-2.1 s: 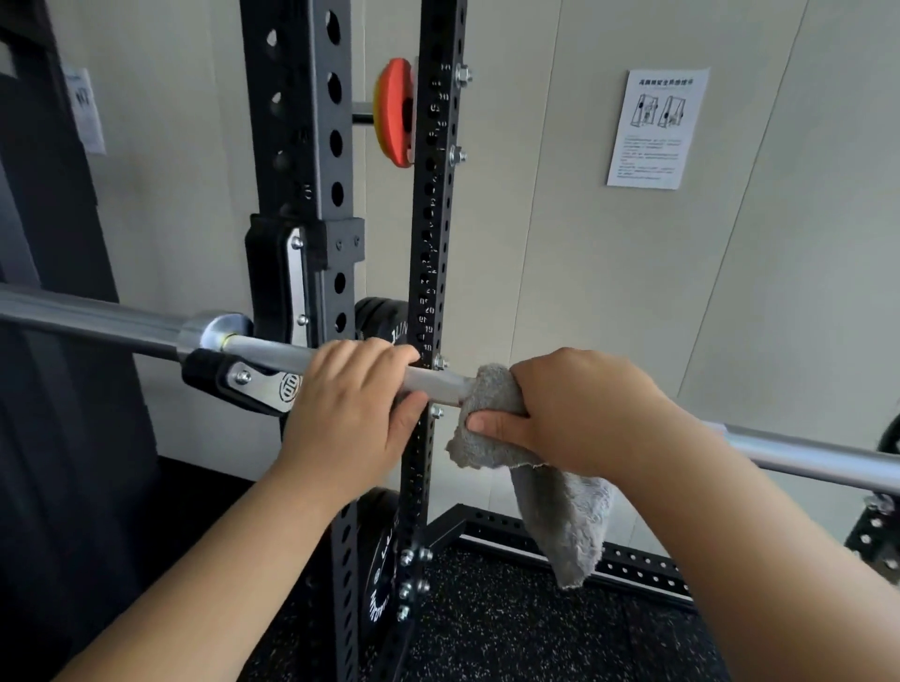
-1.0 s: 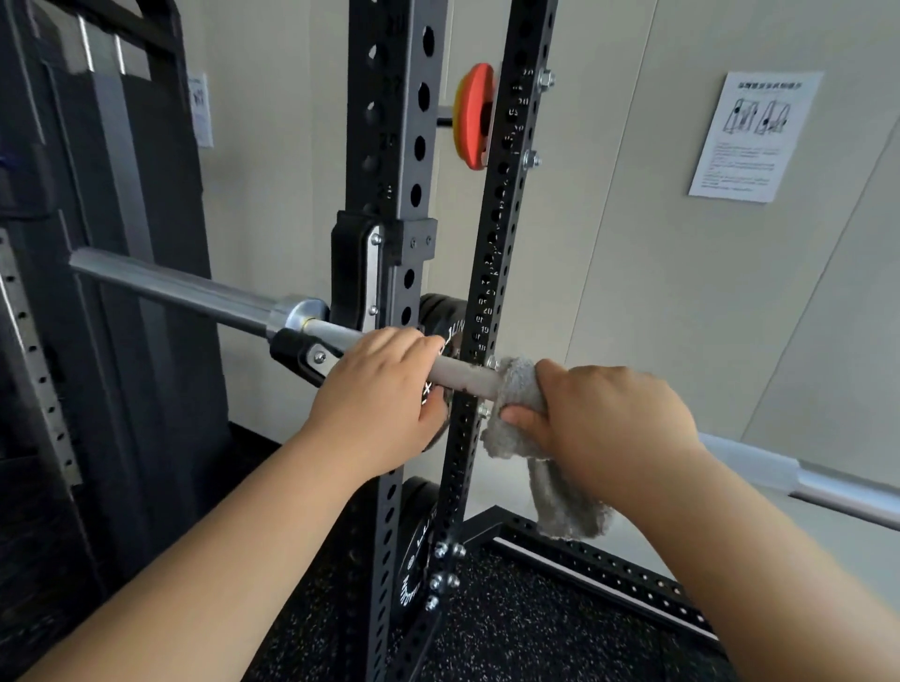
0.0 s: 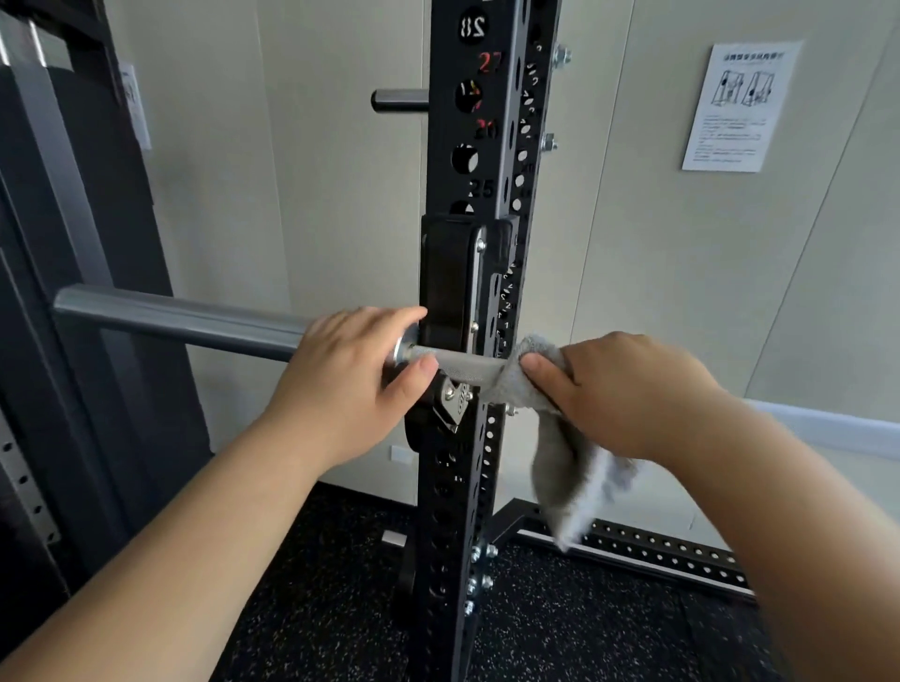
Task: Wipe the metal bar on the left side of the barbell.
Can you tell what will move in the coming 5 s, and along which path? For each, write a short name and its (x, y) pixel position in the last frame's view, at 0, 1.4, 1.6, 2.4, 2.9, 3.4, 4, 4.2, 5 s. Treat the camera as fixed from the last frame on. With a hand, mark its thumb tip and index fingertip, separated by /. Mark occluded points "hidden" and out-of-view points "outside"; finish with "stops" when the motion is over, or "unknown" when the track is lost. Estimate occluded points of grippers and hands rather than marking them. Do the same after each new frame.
gray cleaning cloth: (560, 436) (491, 427) (501, 428) (498, 397) (513, 397) (611, 454) (755, 492) (707, 425) (811, 475)
left hand: (427, 353)/(420, 317) (417, 346)/(410, 327) (418, 346)/(410, 325) (415, 352)/(408, 326) (490, 380)/(482, 342) (535, 375)/(532, 365) (541, 383)/(531, 374) (542, 387)/(541, 372) (541, 385)/(552, 379)
right hand: (522, 356)/(587, 393) (443, 355)/(503, 383) (433, 335)/(486, 366) (512, 391)/(550, 377) (522, 391)/(541, 372) (617, 417)/(641, 419) (711, 433)/(759, 435) (725, 436)/(773, 415) (813, 452)/(866, 451)

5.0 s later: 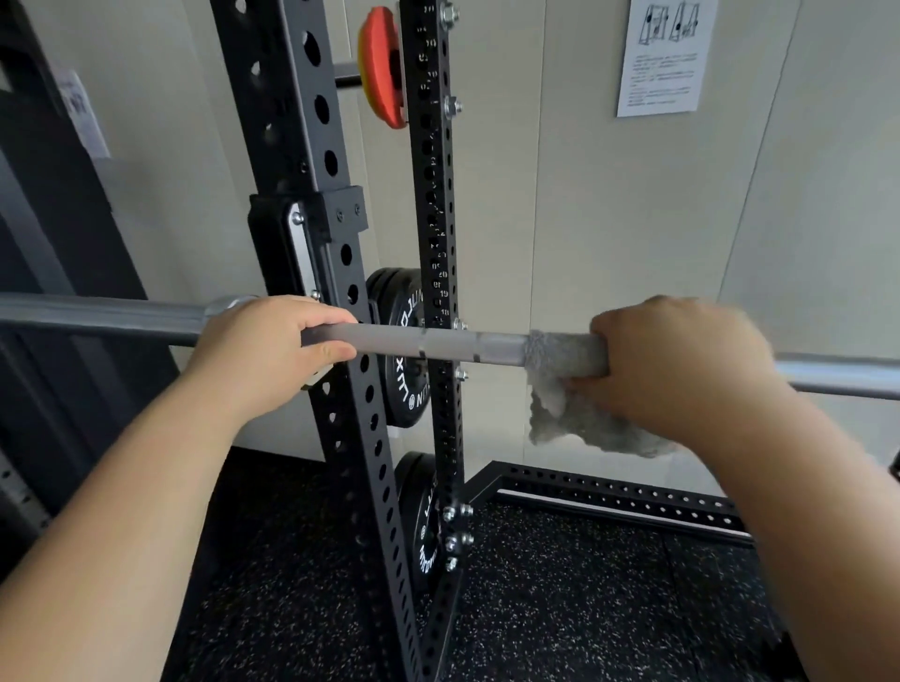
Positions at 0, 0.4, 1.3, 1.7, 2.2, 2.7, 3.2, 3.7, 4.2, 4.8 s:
gray cleaning cloth: (577, 397) (479, 398) (331, 382) (304, 383) (299, 372) (213, 273) (186, 328) (192, 344) (192, 341) (166, 333)
left hand: (353, 340)/(359, 334) (351, 338)/(342, 336) (207, 284)/(194, 327) (209, 288)/(193, 326) (206, 293)/(200, 326) (154, 321)/(177, 299) (114, 300)/(136, 312) (119, 284)/(110, 316) (137, 274)/(121, 311) (113, 289)/(100, 318)
right hand: (578, 377)/(620, 370) (477, 360)/(516, 353) (345, 351)/(345, 330) (261, 311)/(317, 341) (261, 314)/(318, 348) (192, 228)/(248, 301) (185, 347)/(219, 312) (203, 358)/(213, 316) (214, 339)/(207, 295) (193, 322)/(200, 298)

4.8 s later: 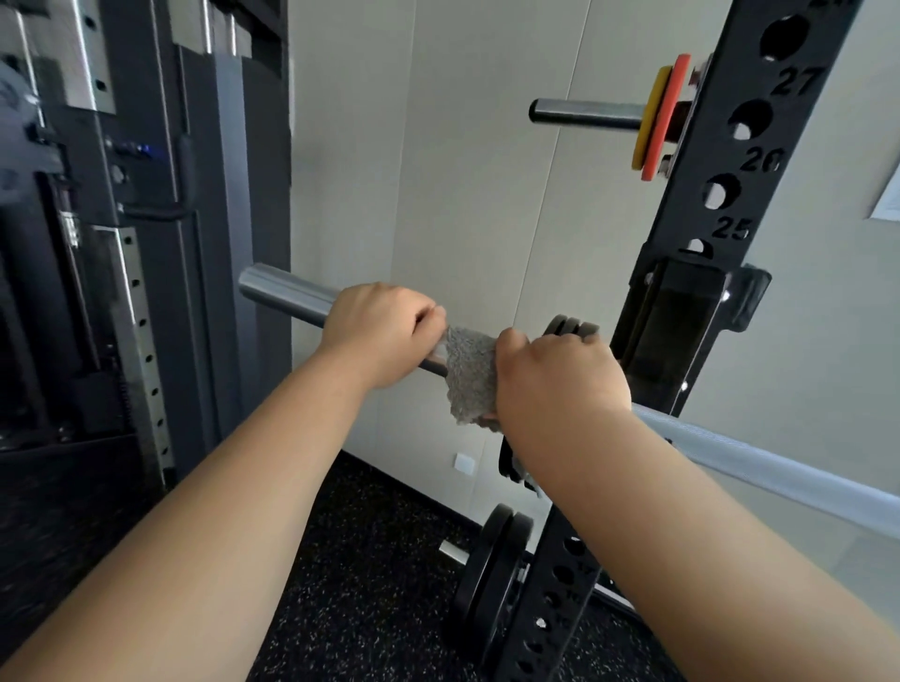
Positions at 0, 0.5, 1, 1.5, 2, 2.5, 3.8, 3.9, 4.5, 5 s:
gray cleaning cloth: (475, 377) (467, 366) (457, 375) (414, 350) (344, 333) (307, 322) (271, 295) (268, 316) (250, 316) (246, 315)
left hand: (433, 310)/(404, 337) (429, 307)/(404, 333) (340, 284)/(349, 296) (291, 269)/(291, 291) (287, 254)/(281, 283) (258, 255)/(272, 281) (227, 246)/(268, 262) (235, 251)/(272, 266) (206, 243)/(244, 247) (231, 251)/(259, 269)
right hand: (516, 374)/(523, 347) (515, 384)/(518, 347) (449, 372)/(497, 346) (371, 359)/(461, 341) (335, 280)/(394, 308) (308, 280)/(331, 278) (252, 301)/(296, 273) (241, 295)/(303, 283) (223, 287)/(274, 273) (219, 276)/(277, 274)

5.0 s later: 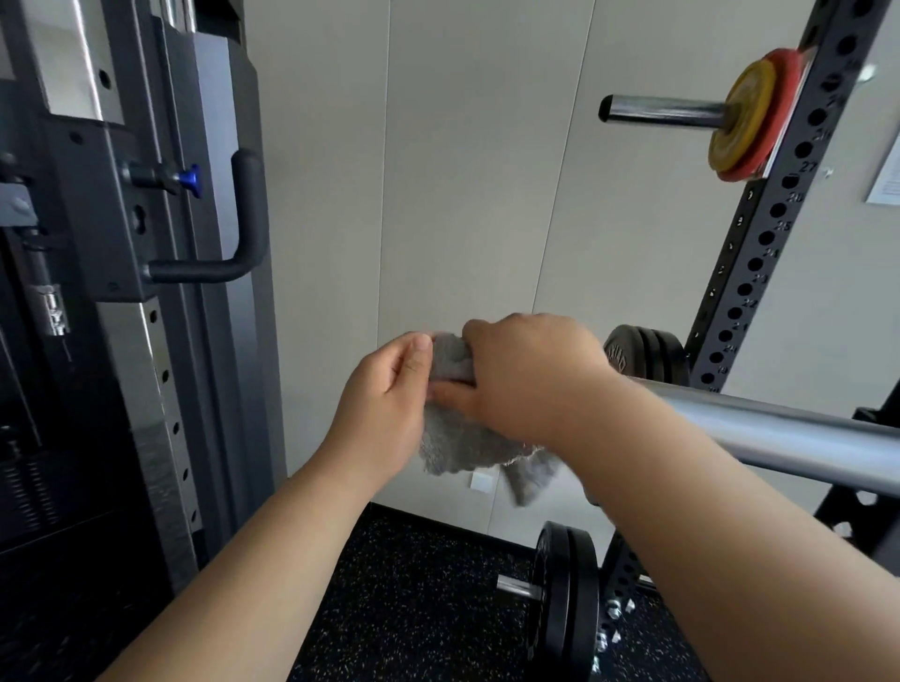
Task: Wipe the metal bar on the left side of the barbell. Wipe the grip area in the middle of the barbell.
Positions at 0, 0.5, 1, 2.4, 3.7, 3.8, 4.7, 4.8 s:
gray cleaning cloth: (467, 426) (488, 425) (491, 410) (855, 495) outside outside outside outside
left hand: (420, 333)/(455, 352) (449, 349)/(459, 351) (452, 343)/(469, 351) (814, 378)/(752, 420) outside outside outside outside
right hand: (417, 376)/(486, 357) (464, 415)/(514, 368) (486, 425)/(527, 379) (856, 462)/(870, 438) outside outside outside outside

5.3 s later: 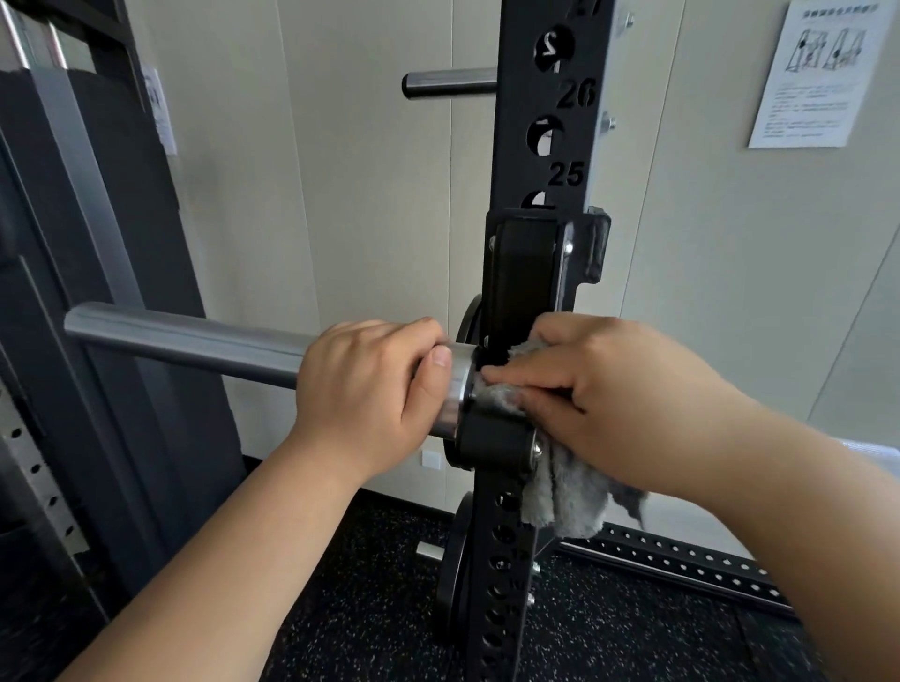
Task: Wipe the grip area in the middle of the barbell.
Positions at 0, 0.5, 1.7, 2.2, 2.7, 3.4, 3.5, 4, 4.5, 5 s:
gray cleaning cloth: (562, 457) (602, 470) (587, 474) (572, 463) (601, 479) (614, 485) (581, 476) (576, 463) (596, 476) (614, 479)
left hand: (438, 340)/(429, 366) (432, 345)/(419, 369) (456, 311)/(400, 351) (448, 313)/(393, 351) (449, 318)/(394, 352) (480, 333)/(438, 357) (482, 324)/(442, 350) (479, 315)/(450, 346) (471, 317)/(444, 351) (472, 322)/(448, 349)
right hand: (513, 383)/(483, 392) (576, 394)/(556, 407) (573, 429)/(538, 422) (565, 403)/(551, 402) (578, 437)/(642, 423) (588, 427)/(635, 411) (544, 408)/(587, 400) (538, 422)/(489, 358) (550, 405)/(499, 348) (586, 427)/(607, 413)

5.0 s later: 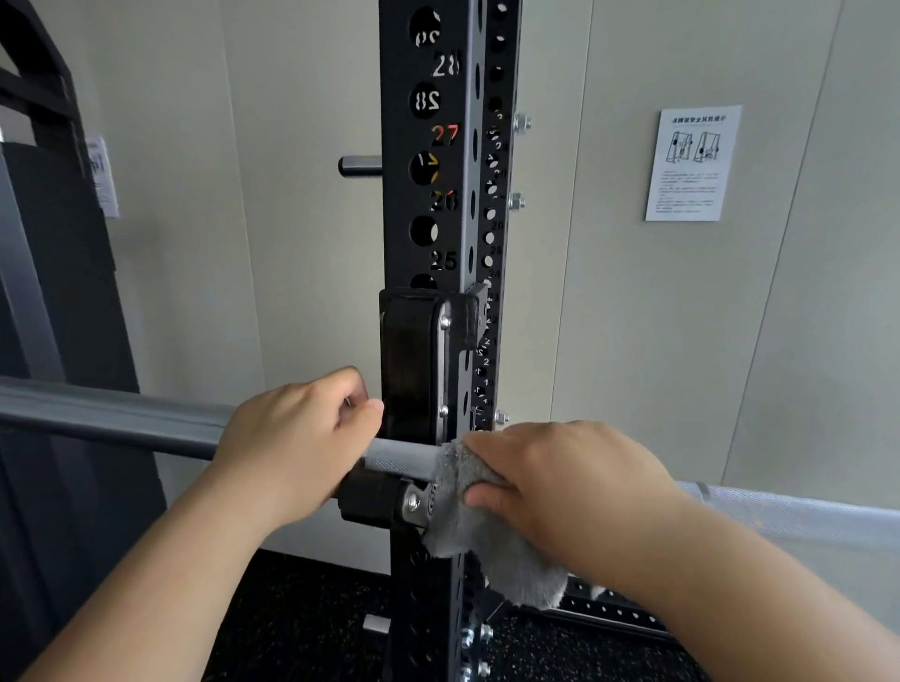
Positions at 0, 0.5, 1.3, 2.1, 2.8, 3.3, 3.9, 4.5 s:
gray cleaning cloth: (485, 527) (512, 544) (529, 542) (467, 535) (492, 532) (489, 531) (571, 539) (687, 573)
left hand: (367, 388)/(347, 413) (420, 432)/(383, 412) (365, 444)/(380, 420) (364, 443)/(392, 422) (365, 440)/(397, 455) (365, 438)/(400, 458) (413, 446)/(420, 444) (463, 485)/(454, 474)
right hand: (459, 481)/(483, 466) (461, 465)/(416, 416) (484, 487)/(434, 425) (437, 453)/(386, 426) (479, 499)/(488, 451) (479, 470)/(519, 471) (571, 509)/(623, 484) (680, 546)/(736, 505)

